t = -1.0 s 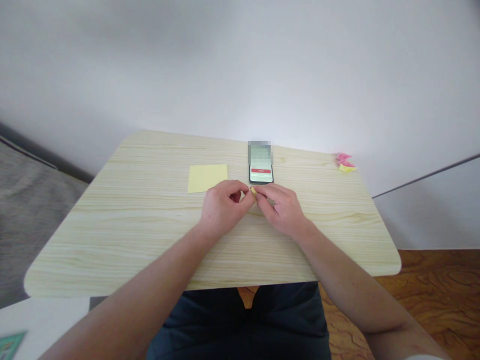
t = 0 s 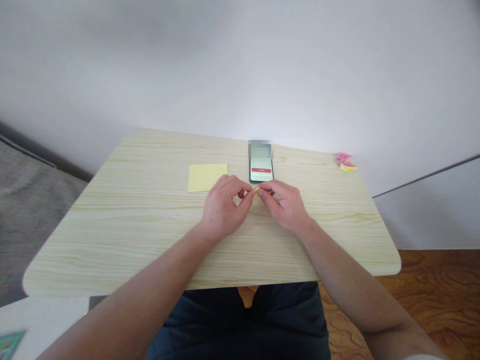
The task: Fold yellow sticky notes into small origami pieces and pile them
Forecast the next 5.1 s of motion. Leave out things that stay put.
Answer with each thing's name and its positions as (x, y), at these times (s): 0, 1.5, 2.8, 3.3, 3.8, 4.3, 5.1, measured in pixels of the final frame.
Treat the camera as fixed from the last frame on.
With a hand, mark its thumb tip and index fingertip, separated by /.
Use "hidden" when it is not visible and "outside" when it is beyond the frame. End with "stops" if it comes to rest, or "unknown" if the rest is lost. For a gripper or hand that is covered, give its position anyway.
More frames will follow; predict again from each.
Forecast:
small folded yellow sticky note: (257, 192) (260, 192) (258, 202) (260, 187) (256, 190) (256, 191) (260, 192)
left hand: (252, 192)/(253, 196) (258, 189)/(250, 199) (258, 196)/(249, 201) (255, 186)/(252, 200) (258, 191)/(252, 202) (258, 191)/(248, 205) (263, 201)/(250, 210)
right hand: (261, 192)/(256, 192) (258, 196)/(260, 200) (264, 196)/(267, 202) (267, 184)/(267, 190) (265, 188)/(265, 194) (263, 189)/(265, 199) (264, 188)/(261, 191)

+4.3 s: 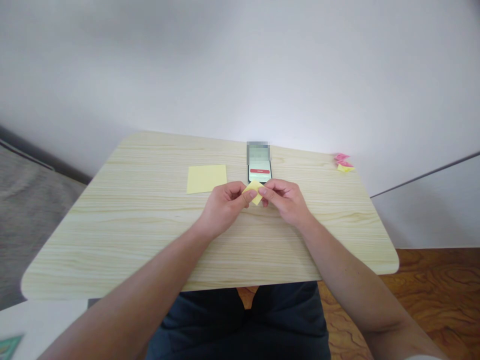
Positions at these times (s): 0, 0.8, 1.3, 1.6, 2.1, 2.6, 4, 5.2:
small folded yellow sticky note: (254, 192) (258, 192) (258, 196) (253, 187) (255, 187) (256, 195) (257, 225) (256, 228)
left hand: (256, 192)/(247, 206) (261, 202)/(248, 211) (256, 189)/(252, 200) (248, 182)/(247, 191) (249, 183)/(249, 189) (241, 190)/(251, 190) (250, 222)/(257, 217) (248, 232)/(251, 230)
right hand: (260, 190)/(263, 200) (262, 188)/(259, 192) (261, 188)/(260, 194) (260, 194)/(259, 194) (260, 194)/(260, 191) (267, 198)/(265, 200) (264, 232)/(261, 220) (266, 232)/(261, 226)

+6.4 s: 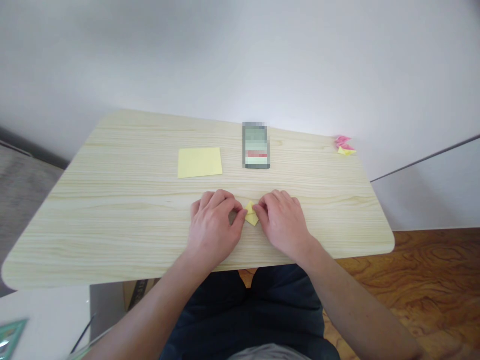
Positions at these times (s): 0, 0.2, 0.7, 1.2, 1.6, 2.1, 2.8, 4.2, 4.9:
left hand: (242, 211)/(241, 213) (243, 211)/(241, 213) (240, 216)/(241, 216) (236, 218)/(242, 217) (223, 215)/(229, 214) (231, 218)/(241, 217) (243, 214)/(244, 214) (253, 208)/(251, 209) (253, 210)/(252, 210)
right hand: (256, 206)/(263, 211) (256, 206)/(262, 211) (258, 210)/(262, 213) (248, 219)/(247, 217) (247, 216)/(246, 217) (247, 214)/(247, 214) (254, 210)/(251, 204) (264, 210)/(262, 206) (268, 222)/(261, 212)

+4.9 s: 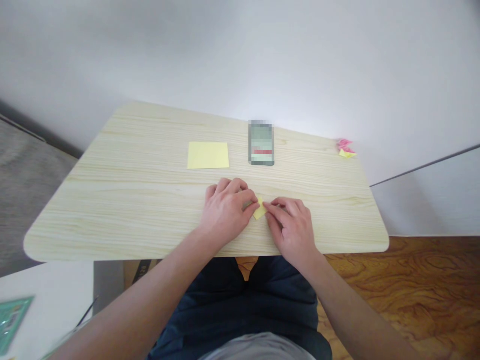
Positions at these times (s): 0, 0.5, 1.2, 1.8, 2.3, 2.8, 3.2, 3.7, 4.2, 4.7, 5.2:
small folded yellow sticky note: (259, 209) (260, 215) (264, 248) (268, 163) (263, 162) (266, 165) (268, 165) (265, 162) (266, 161) (266, 160) (270, 160)
left hand: (257, 203)/(255, 203) (255, 216)/(260, 211) (253, 254)/(264, 250) (269, 161)/(266, 163) (262, 158)/(259, 156) (262, 161)/(262, 161) (262, 164)/(265, 165) (264, 161)/(261, 160) (263, 162)/(262, 163) (263, 161)/(262, 161) (267, 164)/(265, 165)
right hand: (270, 215)/(264, 206) (258, 258)/(268, 216) (274, 253)/(266, 249) (271, 164)/(270, 162) (270, 159)/(271, 157) (273, 163)/(271, 162) (272, 162)/(270, 165) (273, 160)/(271, 162) (275, 157)/(271, 161) (274, 158)/(270, 159) (272, 163)/(268, 160)

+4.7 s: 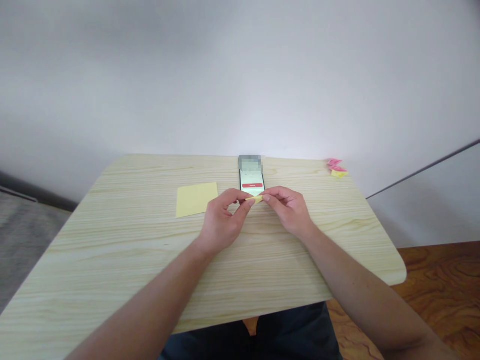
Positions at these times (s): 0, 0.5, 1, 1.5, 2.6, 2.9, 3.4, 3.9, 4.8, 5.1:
right hand: (265, 197)/(261, 197) (262, 203)/(259, 199) (262, 202)/(261, 201) (263, 202)/(261, 201) (257, 210)/(255, 208) (261, 203)/(261, 206) (262, 202)/(263, 203) (264, 199)/(264, 202) stops

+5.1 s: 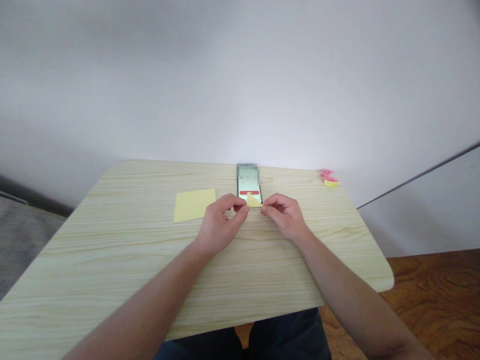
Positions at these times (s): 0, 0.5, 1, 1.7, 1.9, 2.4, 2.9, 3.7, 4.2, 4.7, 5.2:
small folded yellow sticky note: (253, 201) (253, 201) (254, 202) (253, 204) (254, 203) (256, 202) (257, 205) (255, 209) stops
left hand: (247, 207)/(246, 211) (247, 207)/(246, 211) (248, 210)/(249, 213) (247, 210)/(251, 208) (248, 209)/(250, 206) (250, 211)/(251, 208) (253, 210)/(251, 202) (251, 209)/(252, 209) stops
right hand: (262, 208)/(263, 210) (263, 206)/(263, 208) (262, 207)/(260, 201) (260, 210)/(259, 208) (257, 213)/(256, 206) (259, 208)/(255, 204) (258, 211)/(259, 208) (258, 209)/(258, 207) (258, 210)/(258, 200) (259, 208)/(257, 208) (259, 212)/(258, 210)

